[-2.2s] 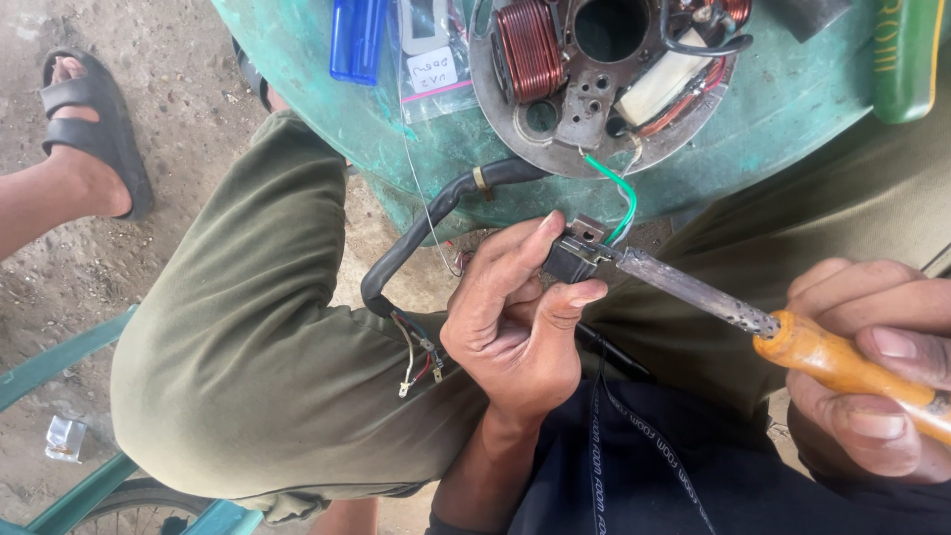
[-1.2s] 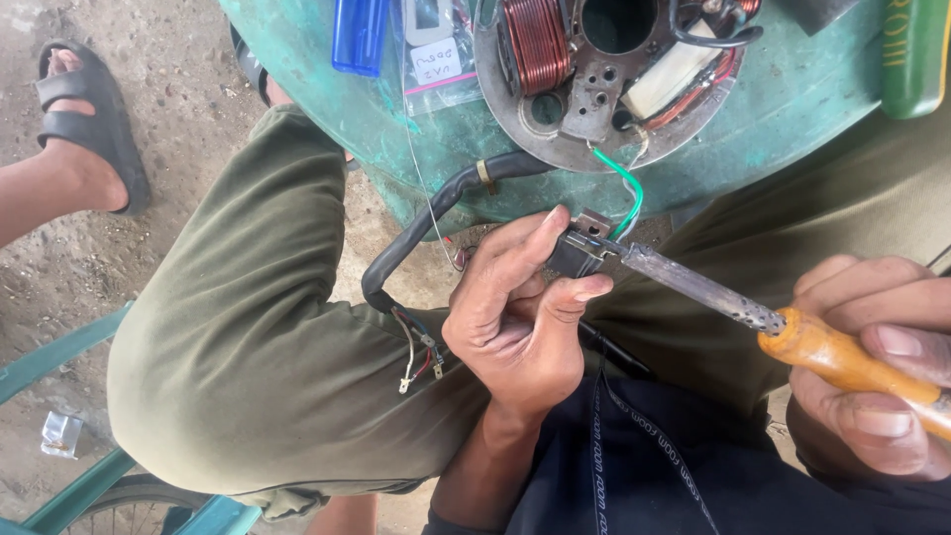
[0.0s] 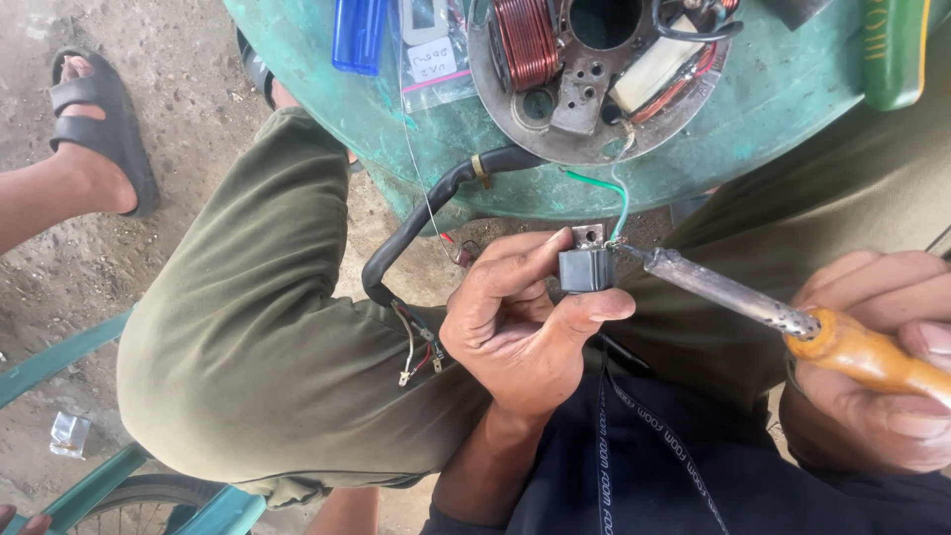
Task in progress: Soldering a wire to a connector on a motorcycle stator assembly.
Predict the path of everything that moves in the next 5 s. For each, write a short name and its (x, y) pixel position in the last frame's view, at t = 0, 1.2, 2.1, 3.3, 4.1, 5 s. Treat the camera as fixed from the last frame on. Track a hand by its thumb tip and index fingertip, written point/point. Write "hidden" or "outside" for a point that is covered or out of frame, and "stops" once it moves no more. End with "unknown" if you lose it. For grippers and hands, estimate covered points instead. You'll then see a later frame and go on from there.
soldering iron with orange handle: (811, 331) (786, 337) (791, 340) (762, 352) (754, 347) (787, 335)
left hand: (627, 299)/(554, 253) (614, 294)/(568, 266) (602, 285)/(564, 257) (603, 283)/(563, 262) (601, 278)/(562, 252) (610, 279)/(571, 257)
right hand: (936, 419)/(913, 336) (880, 418)/(897, 354) (886, 421)/(898, 358) (796, 391)/(829, 372) (777, 386)/(856, 372) (861, 404)/(895, 352)

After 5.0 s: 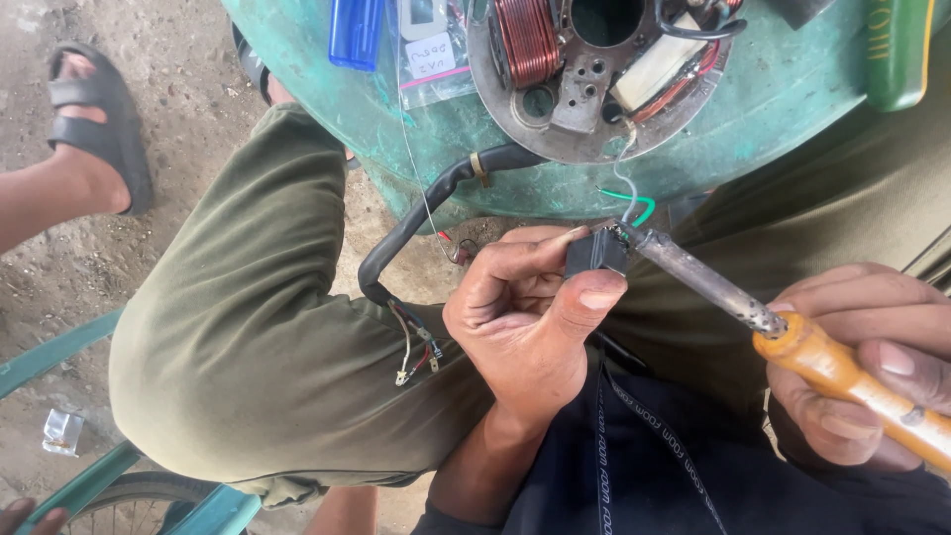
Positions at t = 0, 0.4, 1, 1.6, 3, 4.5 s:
right hand: (858, 403)/(894, 352) (878, 421)/(908, 356) (837, 404)/(890, 348) (865, 414)/(893, 357) (894, 434)/(900, 352) (890, 444)/(894, 354)

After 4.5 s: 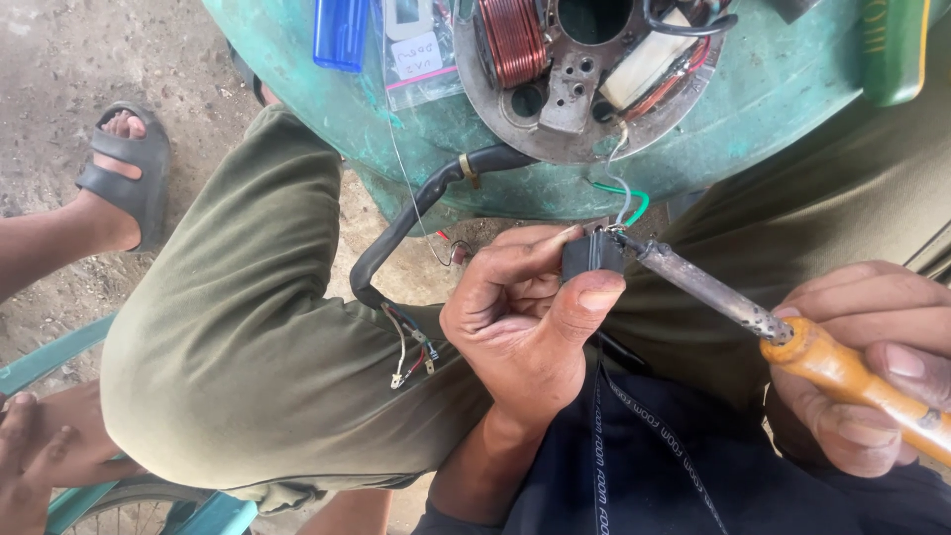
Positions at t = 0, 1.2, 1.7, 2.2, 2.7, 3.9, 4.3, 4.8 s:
soldering iron with orange handle: (789, 340) (792, 350) (788, 357) (785, 360) (784, 356) (788, 342) (790, 339) (826, 341)
left hand: (609, 283)/(564, 259) (640, 289)/(561, 259) (645, 289)/(563, 272) (652, 288)/(571, 269) (650, 288)/(569, 276) (645, 284)/(567, 270) (644, 286)/(564, 270) (630, 282)/(557, 258)
right hand: (891, 445)/(894, 354) (891, 464)/(895, 374) (883, 465)/(887, 378) (880, 471)/(881, 383) (879, 463)/(878, 379) (896, 437)/(888, 356) (901, 442)/(892, 352) (937, 468)/(920, 342)

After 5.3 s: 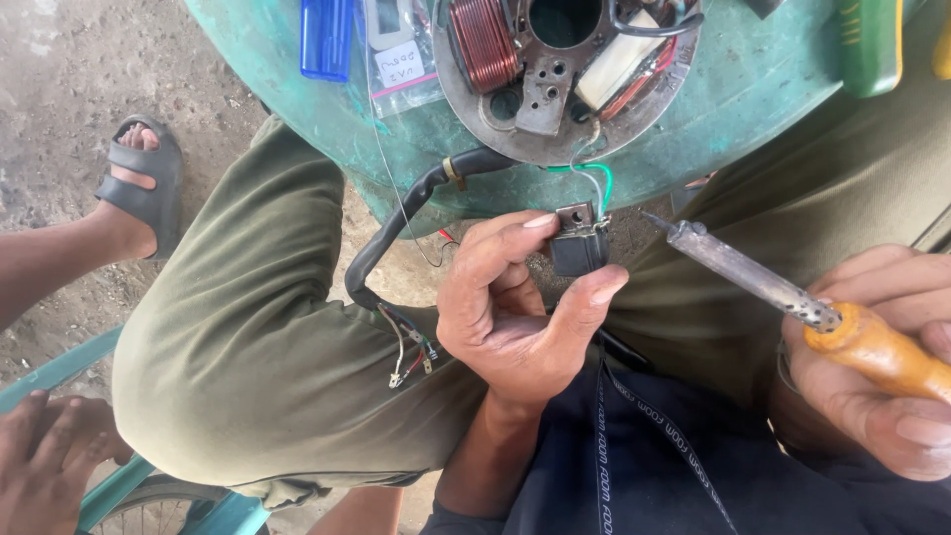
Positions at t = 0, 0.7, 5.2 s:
soldering iron with orange handle: (834, 324) (835, 334) (811, 206)
black connector block with wire leads: (578, 247) (576, 250) (545, 238)
left hand: (612, 270)/(534, 234) (608, 271)/(542, 239) (567, 265)/(522, 228)
right hand: (943, 448)/(918, 335) (944, 454)/(899, 352) outside/(912, 176)

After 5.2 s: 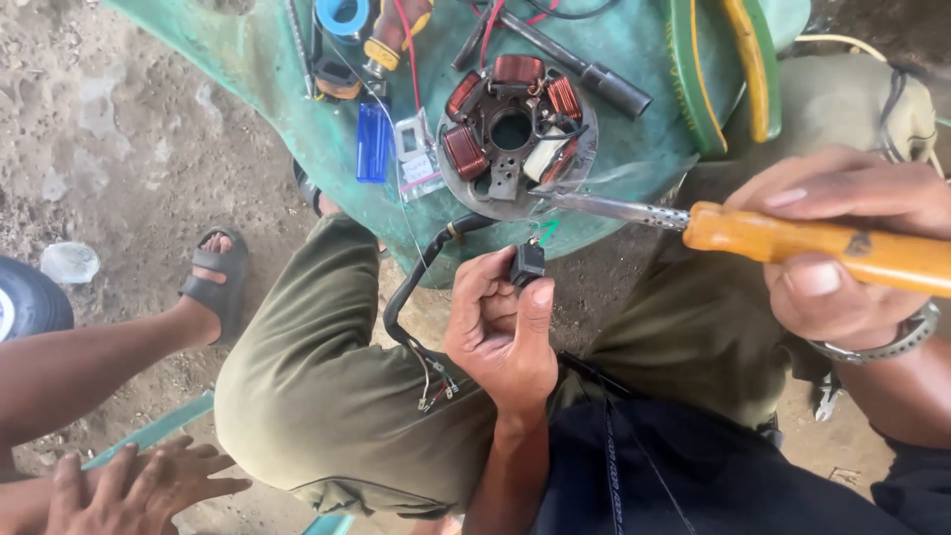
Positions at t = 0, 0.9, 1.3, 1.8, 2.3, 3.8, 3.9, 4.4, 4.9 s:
soldering iron with orange handle: (721, 227) (755, 324) (744, 324) (746, 322) (755, 323) (767, 324) (765, 325) (767, 325) (775, 327)
black connector block with wire leads: (526, 263) (558, 269) stops
left hand: (544, 282)/(509, 257) (575, 287)/(532, 260) (574, 287)/(531, 260) (576, 287)/(532, 260) stops
right hand: (826, 260)/(789, 202) (815, 406)/(826, 392) (851, 398)/(832, 327) (832, 376)/(842, 326) (870, 404)/(849, 327) (873, 396)/(856, 322) (877, 400)/(856, 324) (868, 398)/(853, 321) (897, 417)/(856, 320)

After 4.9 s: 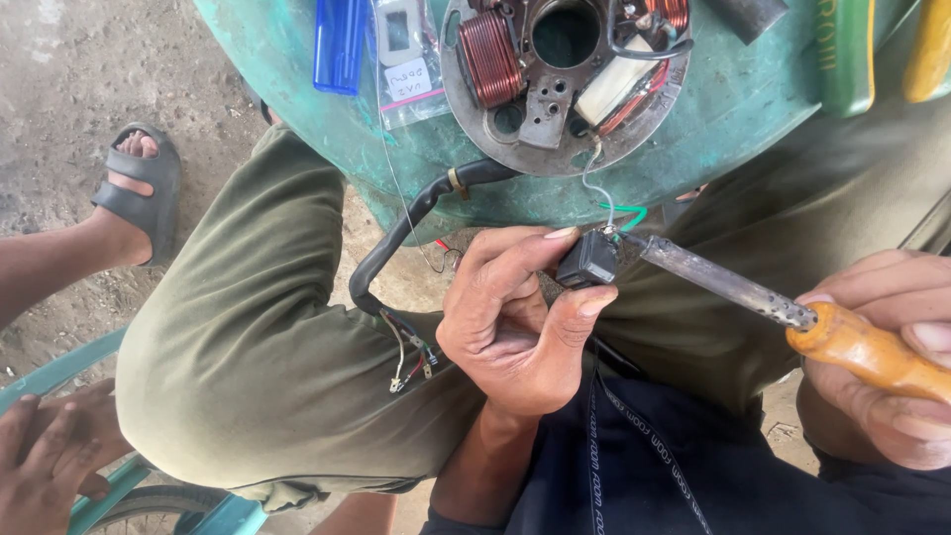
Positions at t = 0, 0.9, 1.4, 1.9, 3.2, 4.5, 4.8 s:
black connector block with wire leads: (588, 260) (590, 262) (591, 260) (591, 261) (595, 261) (608, 260) (608, 258)
left hand: (602, 285)/(557, 241) (605, 285)/(557, 245) (605, 284)/(558, 242) (605, 282)/(559, 243) (609, 284)/(563, 244) (621, 282)/(575, 250) (621, 281)/(574, 250)
right hand: (948, 439)/(920, 329) (948, 446)/(920, 326) (947, 438)/(920, 330) (946, 437)/(918, 336) (921, 432)/(897, 357) (944, 463)/(847, 328) (943, 456)/(851, 329)

